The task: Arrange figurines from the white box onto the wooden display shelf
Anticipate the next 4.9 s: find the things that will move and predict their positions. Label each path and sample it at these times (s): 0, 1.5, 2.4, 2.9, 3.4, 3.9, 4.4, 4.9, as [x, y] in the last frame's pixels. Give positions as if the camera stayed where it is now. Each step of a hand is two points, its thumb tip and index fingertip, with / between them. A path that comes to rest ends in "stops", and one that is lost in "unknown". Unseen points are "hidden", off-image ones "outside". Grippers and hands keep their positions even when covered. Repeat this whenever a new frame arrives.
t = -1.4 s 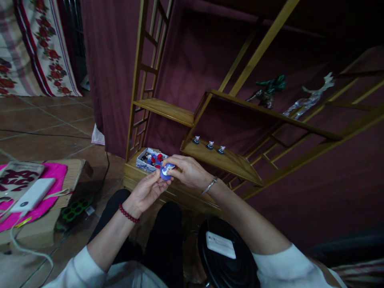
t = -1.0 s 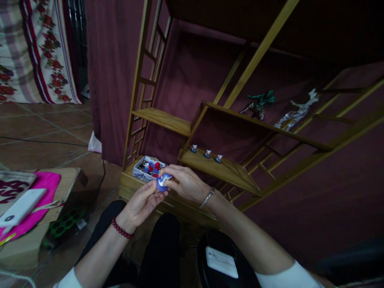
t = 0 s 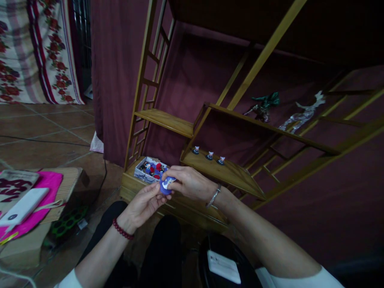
small white figurine with purple base: [167, 185] [165, 182] [166, 181] [166, 184] [166, 184] [169, 187] [176, 186] [183, 181]
left hand: [162, 186]/[168, 187] [160, 186]/[164, 183] [162, 185]/[165, 183] [161, 187]/[165, 186] [161, 186]/[167, 184] [166, 190]/[169, 188] [172, 190]/[175, 189] [180, 184]/[184, 183]
right hand: [167, 185]/[162, 184] [166, 186]/[160, 175] [166, 184]/[163, 178] [167, 188]/[161, 178] [168, 189]/[162, 174] [169, 191]/[167, 184] [176, 192]/[173, 178] [183, 187]/[180, 175]

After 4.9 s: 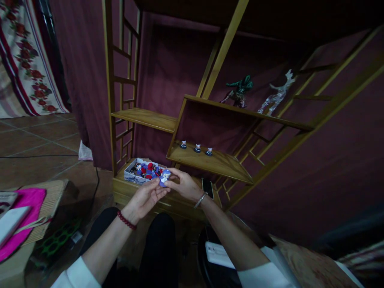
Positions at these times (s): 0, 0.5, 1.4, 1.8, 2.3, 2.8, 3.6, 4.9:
small white figurine with purple base: [164, 177] [180, 168] [188, 152] [186, 150] [185, 149] [184, 149] [184, 149] hidden
left hand: [161, 180]/[165, 180] [175, 173]/[176, 172] [179, 165]/[185, 154] [180, 163]/[184, 154] [184, 163]/[184, 154] [183, 166]/[184, 154] [180, 170]/[185, 155] [181, 169]/[185, 155]
right hand: [165, 183]/[162, 172] [177, 177]/[177, 164] [184, 156]/[185, 148] [183, 153]/[185, 146] stops

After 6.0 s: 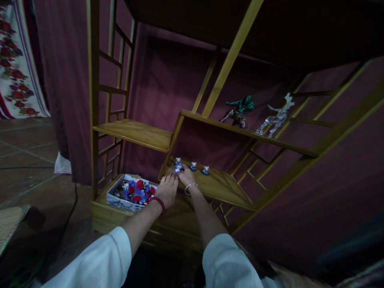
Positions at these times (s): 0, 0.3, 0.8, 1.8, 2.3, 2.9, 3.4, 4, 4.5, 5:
left hand: [174, 194]/[178, 176] [174, 194]/[178, 176] [174, 194]/[177, 176] [174, 194]/[178, 175] [174, 194]/[178, 176] [174, 193]/[178, 176] [174, 194]/[178, 176] [174, 196]/[178, 176] [172, 200]/[178, 179] [166, 209]/[175, 187]
right hand: [178, 171]/[178, 166] [179, 172]/[177, 165] [179, 172]/[177, 165] [178, 171]/[177, 166] [177, 170]/[176, 163] [178, 170]/[177, 166] [178, 171]/[178, 165] [182, 174]/[179, 168] [185, 180]/[181, 173] [177, 188]/[173, 182]

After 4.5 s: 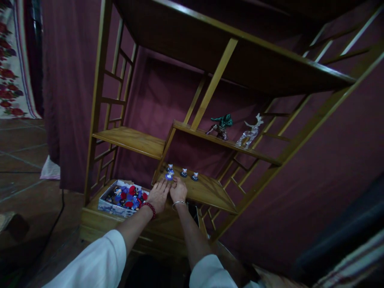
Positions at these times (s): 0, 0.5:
left hand: [164, 203]/[170, 184] [158, 212]/[167, 191]
right hand: [176, 185]/[173, 178] [169, 192]/[165, 186]

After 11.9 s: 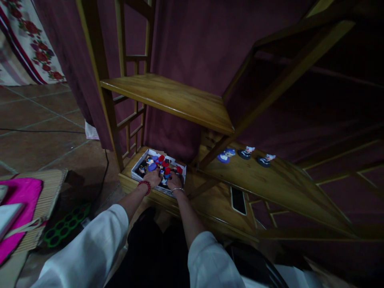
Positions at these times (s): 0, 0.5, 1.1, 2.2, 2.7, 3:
left hand: [162, 175]/[161, 171] [161, 176]/[164, 171] [162, 178]/[164, 174] [158, 172]/[158, 166] [160, 167]/[158, 163] [161, 168]/[160, 168]

